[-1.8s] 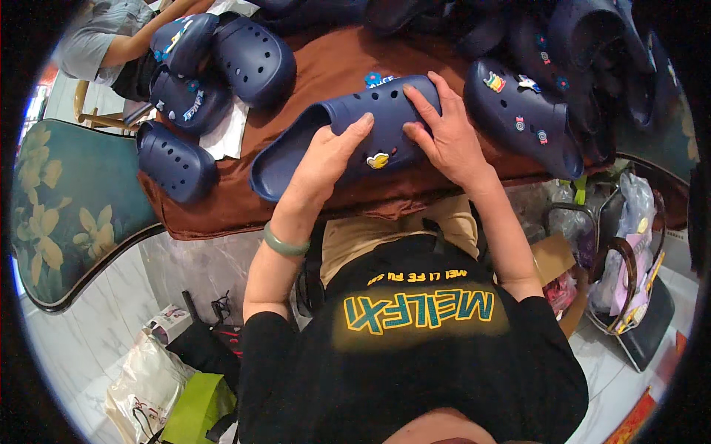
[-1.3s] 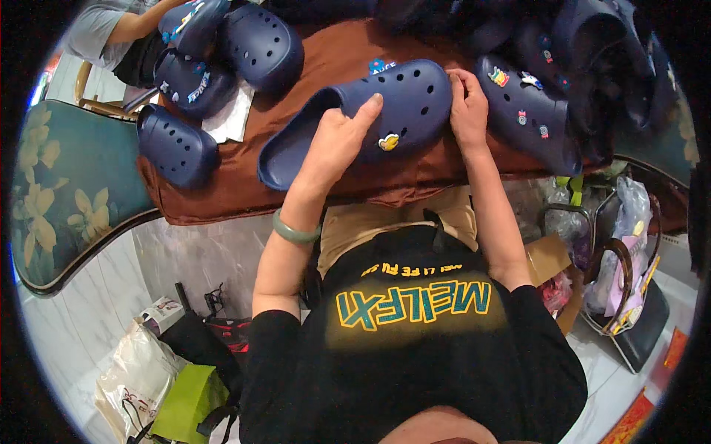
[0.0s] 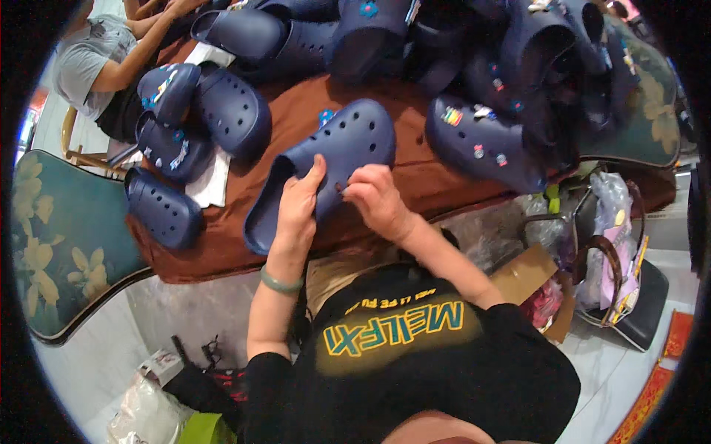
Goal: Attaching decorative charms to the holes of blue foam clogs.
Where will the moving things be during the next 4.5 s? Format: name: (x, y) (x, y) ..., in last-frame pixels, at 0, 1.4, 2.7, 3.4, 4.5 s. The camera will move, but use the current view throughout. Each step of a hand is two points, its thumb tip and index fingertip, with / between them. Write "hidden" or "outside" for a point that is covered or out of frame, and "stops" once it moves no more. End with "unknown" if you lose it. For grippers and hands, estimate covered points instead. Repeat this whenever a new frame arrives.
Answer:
navy clog decorated with Alice banner: (322, 172) (306, 221) (308, 214) (313, 212) (313, 191)
Alice banner charm: hidden (324, 131) (328, 180) (335, 183) (324, 151)
yellow cartoon charm: (344, 189) hidden (398, 151) stops
blue flower charm: (327, 117) (327, 117) (327, 117) (324, 116) (333, 204)
left hand: (319, 155)/(332, 156) (310, 240)/(306, 225) (327, 211)/(334, 192) (329, 213)/(340, 201) (329, 189)/(331, 190)
right hand: (349, 199)/(347, 191) (338, 128)/(326, 120) (360, 196)/(355, 184) (329, 116)/(320, 109) (361, 228)/(336, 203)

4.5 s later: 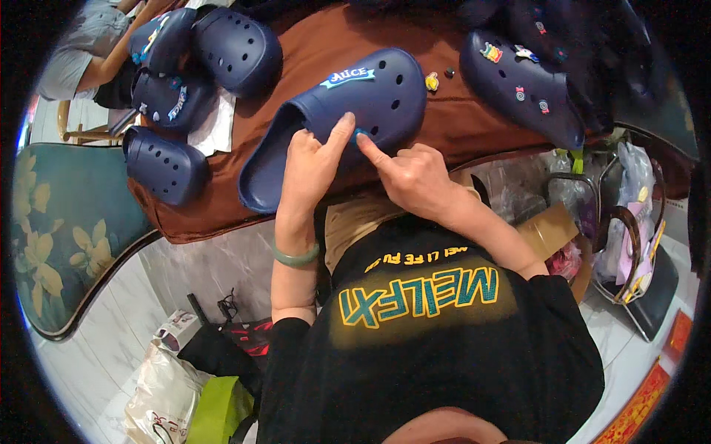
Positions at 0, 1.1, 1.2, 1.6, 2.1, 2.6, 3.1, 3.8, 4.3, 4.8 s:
navy clog decorated with Alice banner: (333, 125) (322, 131) (323, 130) (322, 131) (318, 131) (321, 135) (313, 130) (315, 132) (313, 134) (321, 129)
Alice banner charm: (348, 77) (337, 88) (338, 88) (334, 88) (334, 87) (337, 92) (332, 87) (337, 91) stops
yellow cartoon charm: (432, 82) (385, 111) (381, 113) (377, 114) (380, 115) (382, 119) (378, 112) (381, 117) (382, 121) (385, 114)
small round red charm: (450, 74) (450, 74) (450, 74) (450, 74) (437, 75) (424, 84) (396, 85) hidden hidden hidden
blue flower charm: (362, 135) (351, 147) (352, 145) (348, 146) (350, 148) (351, 151) (346, 145) (350, 149) (352, 151) (356, 147)
left hand: (353, 122)/(354, 124) (354, 150)/(344, 125) stops
right hand: (389, 168)/(361, 138) (388, 126)/(388, 113) (388, 132)/(384, 115) (386, 144)/(379, 119) (437, 79)/(437, 67) (424, 81)/(418, 69) (401, 85)/(403, 71) (379, 97)/(383, 72) (384, 101)/(391, 89) (376, 94)/(367, 65)

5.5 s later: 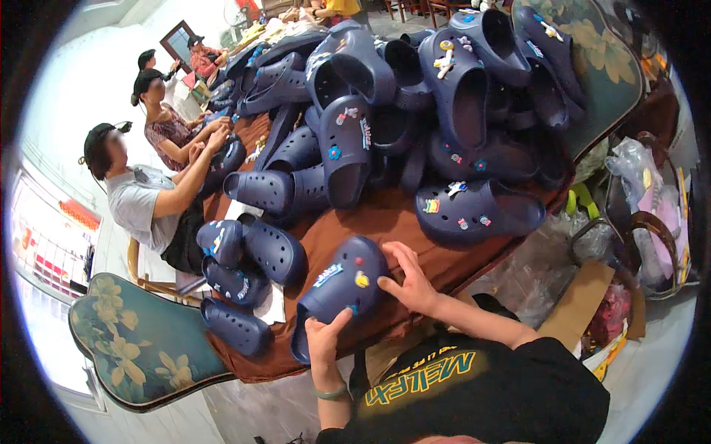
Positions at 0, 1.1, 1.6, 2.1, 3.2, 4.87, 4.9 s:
navy clog decorated with Alice banner: (340, 294) (386, 42) (400, 47) (412, 50) stops
navy clog decorated with rabbit and two flowers: (547, 52) (547, 52) (547, 52) (554, 50) (541, 61) (354, 309) (354, 308)
white rabbit charm: (548, 28) (548, 28) (548, 28) (548, 28) hidden (374, 262) (374, 261)
blue flower charm: hidden hidden hidden hidden (552, 23) (334, 289) (334, 289)
left hand: (352, 310)/(344, 295) (388, 288)/(390, 280) (387, 291)/(388, 285) (391, 292)/(393, 287) (423, 279)/(408, 254) (359, 314)/(359, 286) (359, 314)/(359, 286)
right hand: (378, 282)/(387, 245) (417, 37)/(418, 27) (417, 31)/(423, 20) (512, 34)/(519, 37) (571, 81)/(570, 74) (381, 265)/(371, 252) (382, 267)/(372, 252)

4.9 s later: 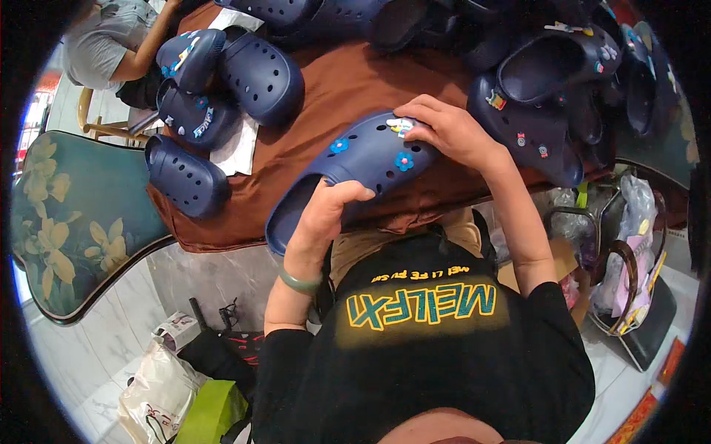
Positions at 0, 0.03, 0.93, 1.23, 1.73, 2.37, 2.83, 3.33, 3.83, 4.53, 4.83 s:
navy clog decorated with rabbit and two flowers: (350, 178) (350, 177) (355, 173) (352, 174) (349, 176) (338, 188) (343, 176) (347, 174) (349, 172) (342, 178) (339, 187)
white rabbit charm: (401, 127) (401, 126) (420, 96) (411, 105) (411, 105) (411, 105) (411, 105) (411, 105) (410, 105) (382, 130) (346, 147)
blue flower charm: (404, 161) (404, 160) (404, 161) (403, 161) (397, 158) hidden hidden hidden (412, 73) stops
blue flower charm: (339, 145) (338, 145) (340, 145) (339, 145) (338, 146) hidden hidden hidden (415, 75) stops
left hand: (366, 192)/(373, 152) (366, 191)/(373, 152) (364, 196)/(374, 154) (365, 199)/(377, 149) (360, 200)/(372, 154) (360, 187)/(359, 153) (361, 190)/(356, 154) (347, 183)/(354, 154) (348, 182)/(356, 150) (360, 199)/(368, 148) (365, 205)/(371, 159)
right hand: (409, 135)/(400, 112) (408, 137)/(401, 114) (397, 88)/(417, 101) (413, 108)/(414, 98) (394, 164)/(397, 149) (335, 143)/(336, 140) (333, 152)/(344, 139) (335, 133)/(350, 126) (411, 95)/(408, 84) (393, 138)/(390, 123) (367, 146)/(357, 137)

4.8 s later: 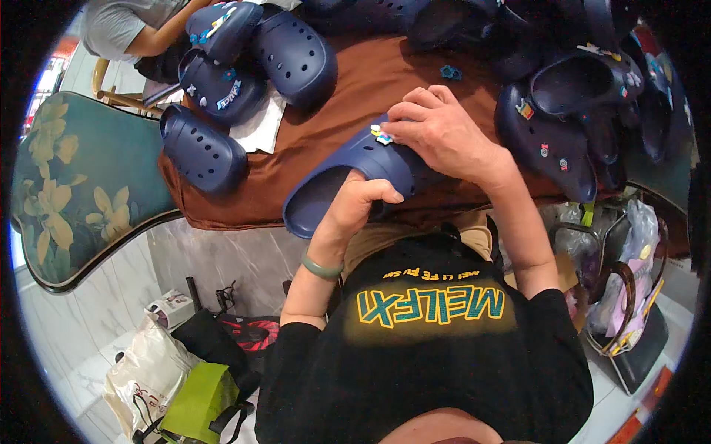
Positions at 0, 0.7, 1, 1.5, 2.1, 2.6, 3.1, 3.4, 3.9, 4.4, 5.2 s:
navy clog decorated with rabbit and two flowers: (364, 175) (364, 173) (373, 175) (371, 174) (370, 174) (366, 175) (366, 174) (366, 176) (368, 171) (385, 165) (367, 159)
white rabbit charm: (382, 134) (378, 134) (387, 140) (363, 137) (367, 137) (368, 140) (370, 116) (374, 125) (373, 147) (376, 143) (361, 136)
left hand: (393, 195)/(402, 150) (391, 163)/(401, 140) (371, 163)/(380, 151) (375, 168)/(382, 147) (373, 161)/(382, 146) (366, 161)/(379, 156) (366, 155)/(376, 151) (366, 161)/(376, 156) (368, 166)/(380, 163) (372, 161)/(386, 149) (363, 152)/(378, 147)
right hand: (401, 137)/(392, 126) (396, 139)/(385, 131) (402, 135)/(384, 130) (373, 144)/(380, 127) (385, 142)/(375, 128) (384, 133)/(379, 129) (384, 112)/(381, 107) (391, 120)/(386, 113) (408, 157)/(396, 143) (444, 74)/(441, 61) (410, 109)/(413, 103)

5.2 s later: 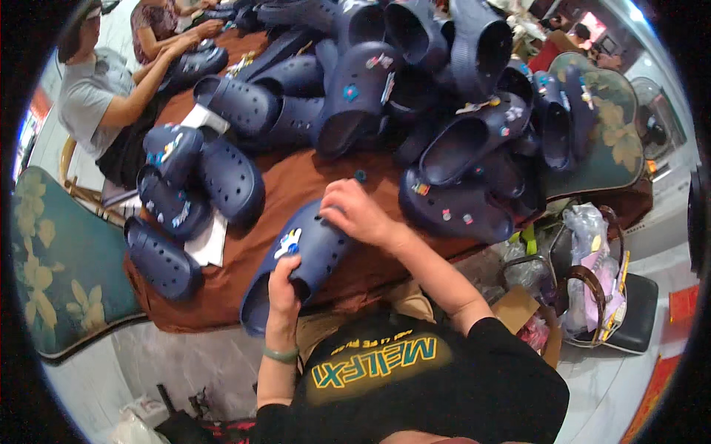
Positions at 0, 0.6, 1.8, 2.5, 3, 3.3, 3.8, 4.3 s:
navy clog decorated with rabbit and two flowers: (298, 261) (301, 258) (298, 260) (304, 256) (302, 258) (302, 256) (290, 248) (302, 254)
white rabbit charm: (289, 243) (296, 238) (292, 235) (289, 236) (289, 238) (288, 237) (263, 234) (281, 235)
blue flower charm: hidden hidden (321, 213) (318, 214) (319, 215) (318, 215) (288, 207) (309, 212)
blue flower charm: (361, 175) hidden hidden (361, 178) (341, 217) (337, 215) (306, 204) (328, 210)
left hand: (293, 256)/(305, 249) (302, 255)/(313, 251) (292, 247)/(307, 241) (291, 248)/(304, 235) (291, 248)/(302, 236) (291, 245)/(304, 233) (251, 252)/(264, 236) (276, 244)/(287, 231)
right hand: (324, 214)/(326, 208) (319, 220)/(308, 199) (334, 208)/(327, 203) (362, 177)/(360, 171) (343, 212)/(344, 202) (334, 208)/(336, 199) (343, 233)/(345, 216) (360, 241)/(360, 233)

